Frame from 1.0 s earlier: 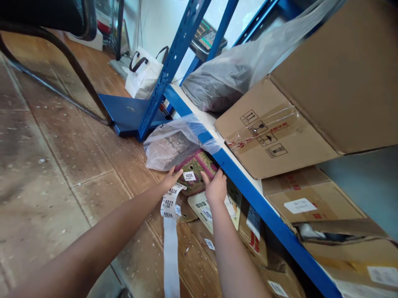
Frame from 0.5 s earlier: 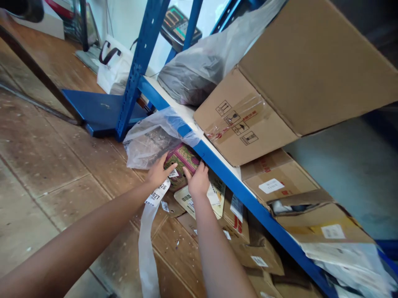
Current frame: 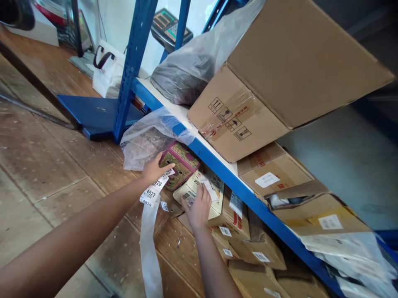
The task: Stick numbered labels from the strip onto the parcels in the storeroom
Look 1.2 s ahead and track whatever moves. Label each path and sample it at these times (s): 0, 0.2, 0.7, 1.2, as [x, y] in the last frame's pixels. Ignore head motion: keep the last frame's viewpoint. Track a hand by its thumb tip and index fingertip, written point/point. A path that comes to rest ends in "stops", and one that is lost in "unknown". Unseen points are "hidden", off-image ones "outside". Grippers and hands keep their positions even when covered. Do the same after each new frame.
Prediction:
olive patterned box with magenta tape: [179, 164] [179, 163] [176, 157] [172, 155]
strip of numbered labels: [151, 201] [151, 201] [151, 195] [148, 187]
label numbered 4027: [150, 194] [150, 194] [151, 185] [148, 178]
left hand: [174, 163]/[166, 152] [173, 160]/[166, 152] [170, 154]/[166, 143] [163, 152]/[164, 137]
right hand: [183, 195]/[198, 182] [179, 181]/[193, 165] [176, 172]/[189, 157] [172, 167]/[184, 152]

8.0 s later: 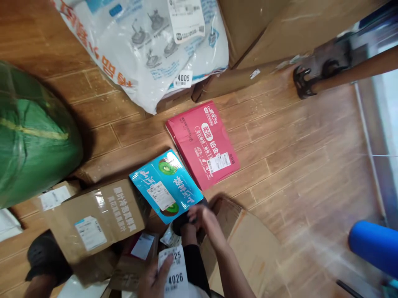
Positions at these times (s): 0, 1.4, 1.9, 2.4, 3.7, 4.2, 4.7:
strip of numbered labels: [175, 273] outside outside outside outside outside outside
left hand: [169, 256]/[172, 257] [59, 245]/[73, 250] outside outside outside unknown

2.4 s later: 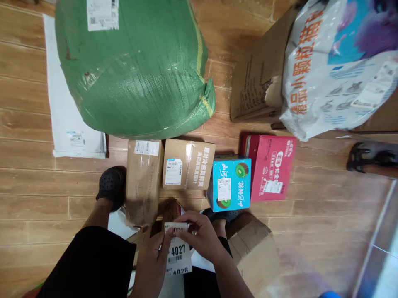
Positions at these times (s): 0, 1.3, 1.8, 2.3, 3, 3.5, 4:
strip of numbered labels: [178, 251] [170, 248] [170, 246] [169, 245] [106, 234] [37, 221] [84, 231]
label numbered 4027: [178, 251] [170, 231] [168, 227] [167, 223] [104, 211] [35, 186] [73, 97]
left hand: [177, 232]/[174, 242] [171, 231]/[168, 237] unknown
right hand: [175, 229]/[173, 223] [175, 208]/[175, 209] [184, 180]/[185, 179] [180, 184]/[176, 188] [105, 208]/[115, 207] [38, 166]/[43, 171] [68, 49]/[96, 94]

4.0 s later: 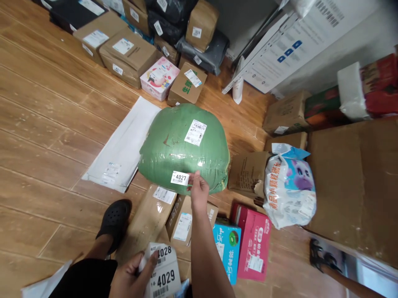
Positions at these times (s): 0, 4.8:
label numbered 4027: [180, 178] [144, 132]
right hand: [198, 169]/[185, 176] [142, 132]/[147, 132]

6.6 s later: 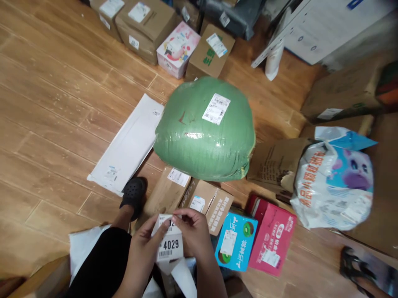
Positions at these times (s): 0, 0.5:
left hand: [168, 221]/[168, 218] [174, 226]/[171, 230]
right hand: [172, 217]/[173, 214] [172, 224]/[172, 223]

